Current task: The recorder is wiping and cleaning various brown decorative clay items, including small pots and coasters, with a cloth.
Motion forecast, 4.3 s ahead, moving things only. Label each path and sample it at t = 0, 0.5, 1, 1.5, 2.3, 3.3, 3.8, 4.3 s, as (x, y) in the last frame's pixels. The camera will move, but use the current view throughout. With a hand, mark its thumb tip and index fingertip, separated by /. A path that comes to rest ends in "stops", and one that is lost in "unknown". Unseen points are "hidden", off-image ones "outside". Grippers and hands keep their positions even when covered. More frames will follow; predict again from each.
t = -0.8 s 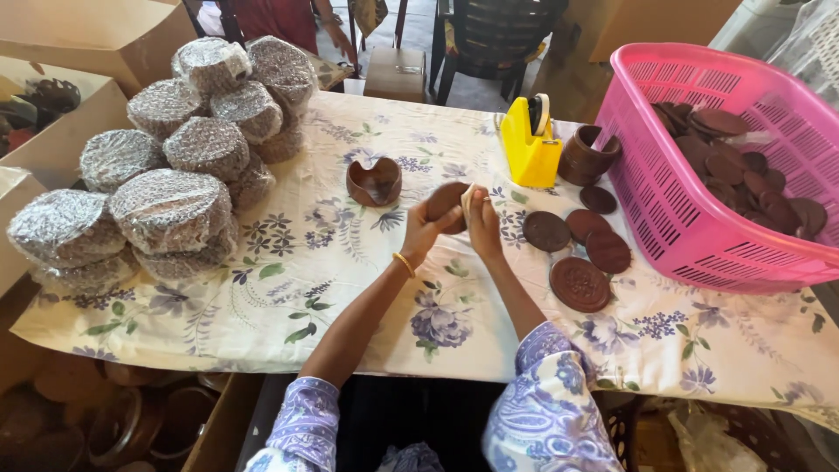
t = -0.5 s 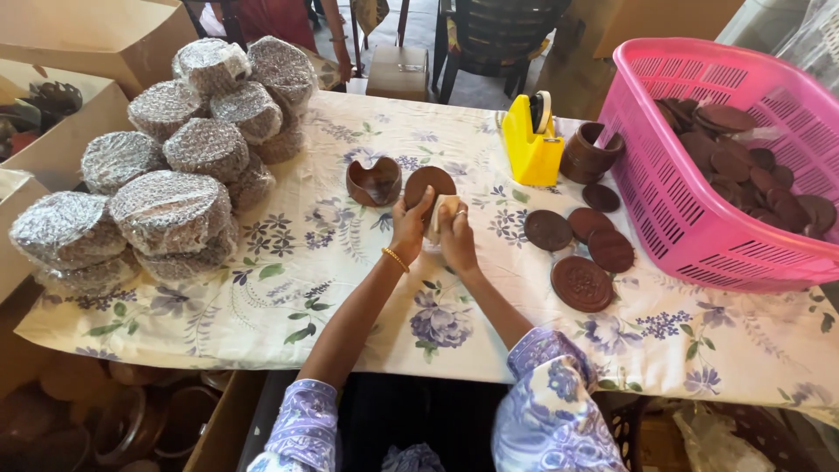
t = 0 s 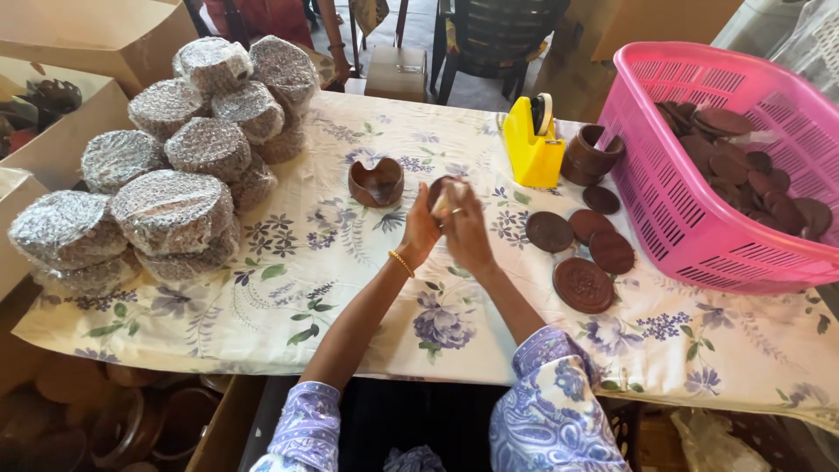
round brown clay coaster: (443, 195) (435, 193) (449, 204) (470, 227) (454, 195) (397, 169) (372, 181) hidden
small beige wiping cloth: (446, 202) (445, 199) (458, 195) (481, 186) (442, 206) (485, 207) (484, 205) (543, 196)
left hand: (425, 185)/(454, 189) (424, 189)/(442, 185) (440, 194)/(456, 198) (462, 211)/(476, 219) (430, 193)/(444, 185) (402, 169)/(398, 160) (375, 187)/(380, 175) (387, 182)/(388, 168)
right hand: (445, 209)/(450, 179) (444, 210)/(445, 180) (456, 202)/(454, 175) (476, 191)/(470, 172) (438, 220)/(430, 209) (476, 199)/(486, 199) (472, 202)/(483, 201) (523, 192)/(544, 193)

